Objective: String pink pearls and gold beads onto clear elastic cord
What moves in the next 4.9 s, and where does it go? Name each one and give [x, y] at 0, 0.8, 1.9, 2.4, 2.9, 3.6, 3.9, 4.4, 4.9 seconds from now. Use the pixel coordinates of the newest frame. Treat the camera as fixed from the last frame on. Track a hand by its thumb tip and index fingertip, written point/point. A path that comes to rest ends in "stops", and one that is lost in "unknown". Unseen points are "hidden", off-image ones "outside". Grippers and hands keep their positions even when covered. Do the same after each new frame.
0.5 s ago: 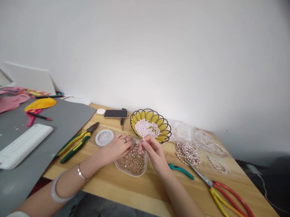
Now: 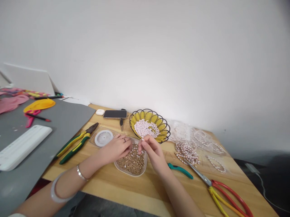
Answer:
strand of pink pearls and gold beads on clear cord: [142, 143] [139, 148] [135, 147] stops
left hand: [130, 148]/[130, 150] [127, 137]/[127, 136] [129, 141]/[131, 140] stops
right hand: [142, 141]/[143, 148] [138, 149]/[142, 156] [135, 150]/[139, 158] stops

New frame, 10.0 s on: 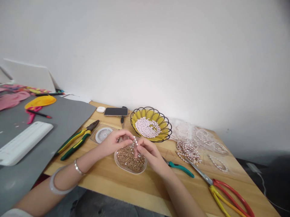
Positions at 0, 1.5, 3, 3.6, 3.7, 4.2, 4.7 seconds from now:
strand of pink pearls and gold beads on clear cord: [135, 142] [140, 138] [132, 145] stops
left hand: [131, 141]/[133, 141] [130, 137]/[129, 138] [131, 140]/[132, 140] [128, 135]/[129, 136] [127, 133]/[128, 134] [128, 135]/[132, 137] [128, 136]/[131, 136]
right hand: [138, 145]/[138, 152] [140, 142]/[139, 147] [131, 151]/[134, 154] stops

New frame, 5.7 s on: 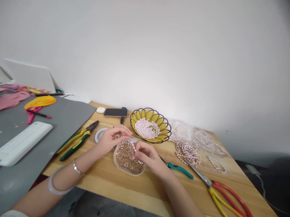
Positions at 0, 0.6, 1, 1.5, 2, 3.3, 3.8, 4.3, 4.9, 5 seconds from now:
strand of pink pearls and gold beads on clear cord: [134, 147] [134, 147] [135, 147] [134, 147] [137, 141] [137, 142] [137, 146] stops
right hand: [133, 152]/[138, 157] [133, 151]/[138, 157] [134, 151]/[138, 156] [134, 151]/[137, 157] [138, 146]/[138, 151] [139, 146]/[142, 153] [138, 148]/[142, 154] stops

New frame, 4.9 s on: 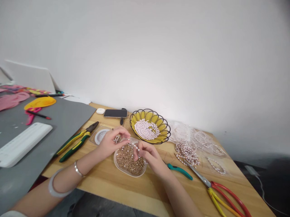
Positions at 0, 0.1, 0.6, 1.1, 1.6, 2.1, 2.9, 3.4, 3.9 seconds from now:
strand of pink pearls and gold beads on clear cord: [136, 147] [136, 147] [135, 146] [133, 144] [141, 142] [146, 139] [141, 142] [132, 148] [132, 147]
left hand: [129, 140]/[128, 137] [129, 140]/[129, 138] [131, 145]/[131, 140] [129, 137]/[130, 141] [132, 151]/[131, 153] [129, 168]/[130, 165] [130, 143]/[130, 143] [127, 140]/[126, 138] [127, 139]/[126, 139]
right hand: [137, 150]/[142, 156] [137, 151]/[142, 157] [137, 151]/[142, 157] [135, 149]/[137, 157] [142, 146]/[140, 151] [144, 143]/[143, 145] [140, 146]/[140, 148] [131, 156]/[135, 158] [130, 158]/[135, 159]

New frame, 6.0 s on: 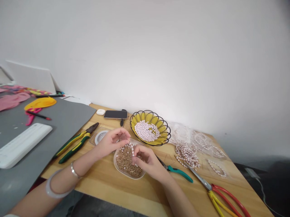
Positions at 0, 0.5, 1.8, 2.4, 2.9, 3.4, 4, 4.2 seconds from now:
strand of pink pearls and gold beads on clear cord: [133, 149] [132, 149] [130, 149] [130, 146] [133, 159] stops
left hand: [128, 141]/[128, 139] [128, 141]/[128, 140] [127, 138]/[123, 146] [125, 138]/[121, 145] [128, 145]/[125, 151] [131, 151]/[128, 155] [127, 141]/[127, 145] [131, 149]/[130, 152]
right hand: [131, 158]/[135, 160] [132, 157]/[136, 160] [132, 156]/[136, 159] [133, 151]/[135, 155] [133, 151]/[135, 156] [129, 156]/[132, 159] stops

